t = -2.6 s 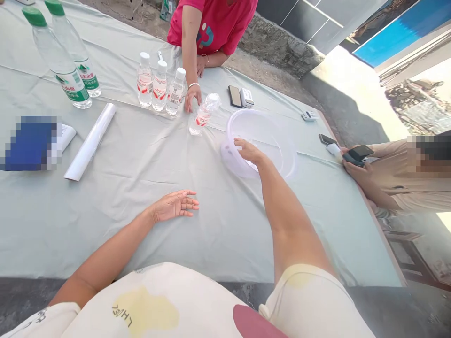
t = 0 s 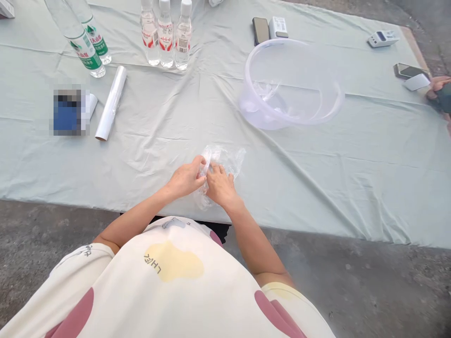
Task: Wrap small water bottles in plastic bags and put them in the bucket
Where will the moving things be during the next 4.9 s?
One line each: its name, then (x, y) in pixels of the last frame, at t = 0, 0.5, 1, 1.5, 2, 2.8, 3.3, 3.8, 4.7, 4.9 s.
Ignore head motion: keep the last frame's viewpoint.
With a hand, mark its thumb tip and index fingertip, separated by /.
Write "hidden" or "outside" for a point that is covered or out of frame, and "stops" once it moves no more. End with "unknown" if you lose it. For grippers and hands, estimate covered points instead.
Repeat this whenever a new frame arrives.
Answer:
small water bottle with red label: (183, 37) (183, 37) (183, 37) (183, 37) (183, 37) (183, 37) (183, 37) (179, 80) (171, 171) (171, 171)
clear plastic wrap sheet: (222, 167) (221, 172) (226, 172) (207, 178) (205, 175) (196, 175) (193, 172) stops
left hand: (201, 177)/(203, 165) (167, 164)/(170, 162) (217, 185)/(230, 182) (163, 186)/(167, 193) (176, 191)/(179, 191) (173, 193)/(184, 166) (171, 197)/(172, 159) (173, 195)/(172, 158) (155, 183)/(153, 156) (140, 173)/(138, 165)

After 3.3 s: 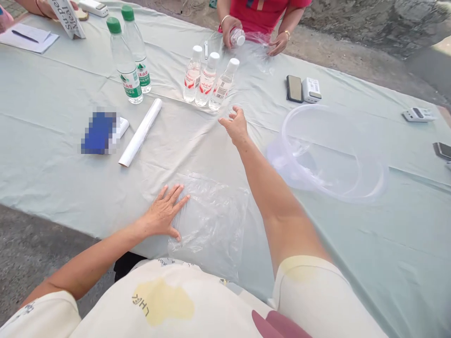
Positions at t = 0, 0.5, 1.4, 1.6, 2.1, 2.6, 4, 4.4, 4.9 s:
small water bottle with red label: (223, 85) (213, 125) (188, 218) (187, 216) (188, 216) (188, 215) (193, 217) (201, 223) (209, 221)
clear plastic wrap sheet: (209, 221) (209, 221) (209, 221) (209, 221) (208, 226) (211, 214) (212, 219) (216, 225) (221, 222)
left hand: (179, 241)/(188, 197) (181, 238)/(189, 195) (165, 221)/(169, 190) (153, 209)/(153, 198) (172, 240)/(166, 246) (180, 189)/(183, 189) (188, 238)/(191, 222) (200, 249)/(202, 233) (220, 262)/(217, 259)

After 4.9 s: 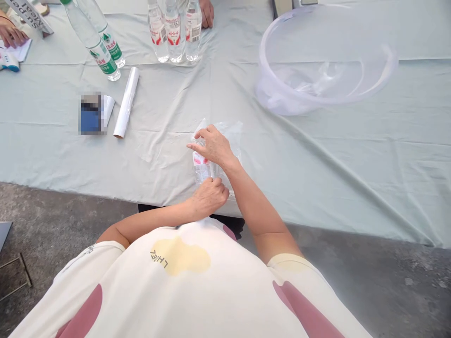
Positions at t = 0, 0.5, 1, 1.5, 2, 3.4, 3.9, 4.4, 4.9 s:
small water bottle with red label: (203, 163) (229, 162) (248, 156) (256, 157) (252, 163) (198, 44) outside stops
clear plastic wrap sheet: (216, 164) (231, 163) (246, 158) (254, 160) (251, 166) (200, 48) outside stops
clear plastic wrap sheet: hidden hidden hidden hidden hidden hidden hidden (302, 80) (246, 105)
left hand: (221, 196)/(219, 196) (250, 227)/(248, 224) (238, 186)/(247, 174) (248, 188)/(263, 177) (223, 181)/(240, 165) (206, 137)/(215, 134) (208, 137)/(215, 135) (209, 137)/(217, 135) (207, 137)/(219, 140)
right hand: (189, 146)/(195, 140) (229, 143)/(228, 139) (256, 136)/(255, 132) (240, 129)/(239, 136) (261, 130)/(265, 140) (223, 14)/(226, 22) unknown

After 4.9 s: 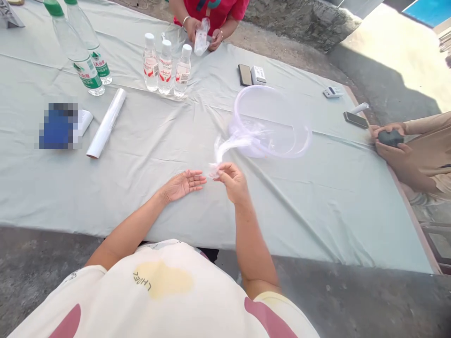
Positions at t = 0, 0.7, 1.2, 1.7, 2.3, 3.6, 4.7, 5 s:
small water bottle with red label: (183, 72) (183, 72) (183, 72) (183, 72) (183, 72) hidden (172, 187) (173, 185)
clear plastic wrap sheet: (227, 150) (202, 187) (198, 194) (198, 194) (193, 193) (193, 193) (199, 190) (201, 190)
left hand: (192, 170)/(201, 173) (191, 186)/(187, 189) (154, 198)/(151, 195) (206, 211)/(209, 212) (173, 204)/(167, 173) (171, 208)/(170, 167) (177, 157)/(170, 161) (177, 157)/(169, 157)
right hand: (219, 170)/(221, 169) (203, 194)/(203, 199) (223, 192)/(224, 191) (217, 193)/(216, 192) (240, 176)/(239, 174) unknown

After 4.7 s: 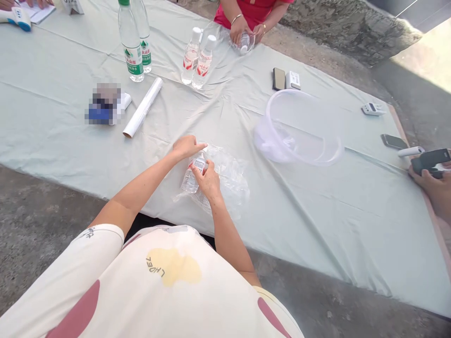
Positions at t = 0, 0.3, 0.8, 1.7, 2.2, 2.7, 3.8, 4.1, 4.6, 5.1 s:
small water bottle with red label: (195, 173) (196, 171) (197, 168) (213, 171) (228, 172) (230, 173) (245, 191) (254, 197) (250, 197) (249, 196)
clear plastic wrap sheet: (220, 180) (221, 181) (221, 184) (230, 181) (239, 182) (236, 183) (243, 193) (253, 198) (249, 198) (248, 196)
left hand: (204, 146)/(196, 149) (204, 146)/(197, 145) (188, 142)/(187, 141) (209, 188)/(212, 181) (233, 209)/(225, 198) (226, 209)/(224, 200) (252, 273)/(259, 270) (251, 229)/(247, 230) (238, 205)/(240, 223) (225, 190)/(233, 202)
right hand: (192, 165)/(204, 161) (192, 165)/(203, 160) (199, 167)/(205, 161) (216, 216)/(208, 213) (251, 173)/(251, 167) (243, 156)/(241, 157) (254, 175)/(255, 167) (258, 178)/(250, 170) (247, 172)/(255, 179) (268, 185)/(269, 192)

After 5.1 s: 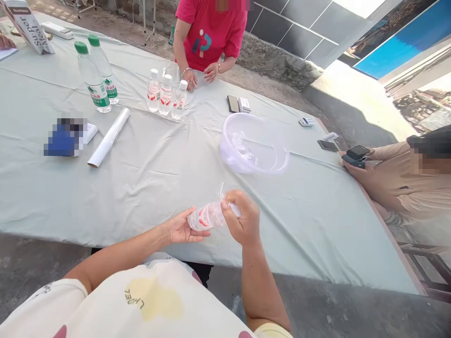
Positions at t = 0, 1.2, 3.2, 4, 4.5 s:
small water bottle with red label: (210, 216) (203, 122) (200, 75) stops
clear plastic wrap sheet: (210, 216) (203, 121) (198, 74) stops
clear plastic wrap sheet: hidden hidden (196, 179) (187, 204) (192, 203)
left hand: (197, 210)/(206, 221) (174, 170)/(178, 169) unknown
right hand: (225, 203)/(227, 210) (200, 99)/(209, 103) (216, 166)/(214, 171) (220, 183)/(219, 170) (179, 181)/(176, 182)

